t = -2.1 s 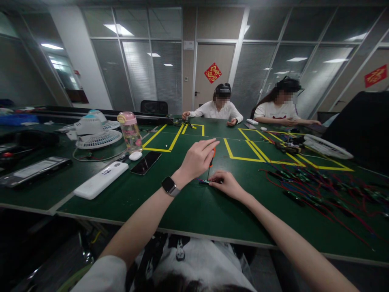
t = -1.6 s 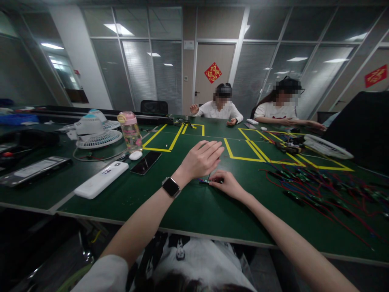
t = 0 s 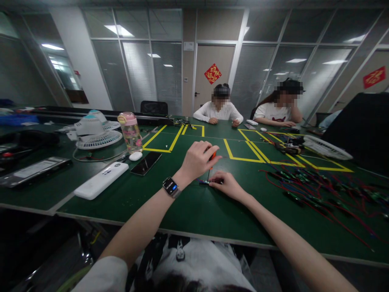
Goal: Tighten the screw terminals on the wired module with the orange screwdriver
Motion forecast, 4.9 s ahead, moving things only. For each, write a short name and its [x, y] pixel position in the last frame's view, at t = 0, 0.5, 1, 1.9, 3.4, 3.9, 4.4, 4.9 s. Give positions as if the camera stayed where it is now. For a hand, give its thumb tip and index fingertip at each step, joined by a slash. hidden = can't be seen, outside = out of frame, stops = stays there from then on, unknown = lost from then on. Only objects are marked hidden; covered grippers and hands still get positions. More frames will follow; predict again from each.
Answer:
left hand: [218, 156]/[218, 150] [219, 159]/[218, 151] [219, 155]/[220, 148] [215, 150]/[218, 146] [215, 150]/[218, 145] [212, 149]/[213, 143] stops

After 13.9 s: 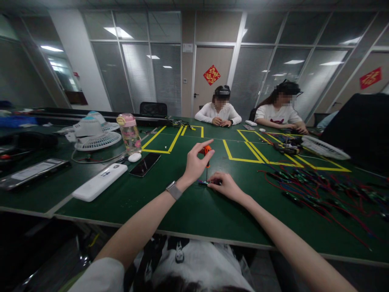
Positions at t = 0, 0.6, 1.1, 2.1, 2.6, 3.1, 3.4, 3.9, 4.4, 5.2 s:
left hand: [212, 151]/[212, 141] [211, 151]/[213, 143] [212, 151]/[212, 143] [209, 148]/[210, 141] [208, 148]/[211, 140] [207, 148]/[212, 139] [208, 148]/[213, 142] [206, 146]/[211, 142] [203, 146]/[210, 139] [211, 150]/[211, 144]

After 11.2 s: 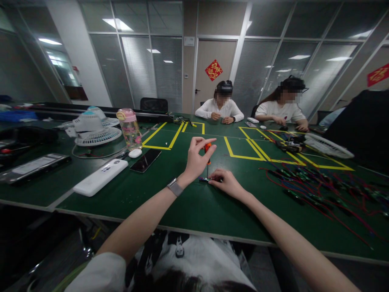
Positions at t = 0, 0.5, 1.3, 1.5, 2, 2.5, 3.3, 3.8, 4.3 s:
orange and black screwdriver: [208, 161] [208, 158] [198, 149] [196, 147] [186, 145] [188, 160] [200, 167] [198, 164] [192, 153]
left hand: [213, 146]/[215, 140] [213, 147]/[212, 136] [193, 136]/[189, 130] [191, 134]/[187, 128] [193, 142]/[193, 143] [200, 162]/[199, 163] [208, 176]/[207, 175] [205, 172]/[204, 170] [202, 158]/[202, 159]
right hand: [209, 182]/[208, 180] [209, 182]/[208, 179] [214, 169]/[212, 170] [215, 168]/[212, 169] [214, 171]/[211, 171] [211, 182]/[209, 179] [212, 182]/[210, 180] [208, 185]/[208, 163] [205, 179]/[204, 176]

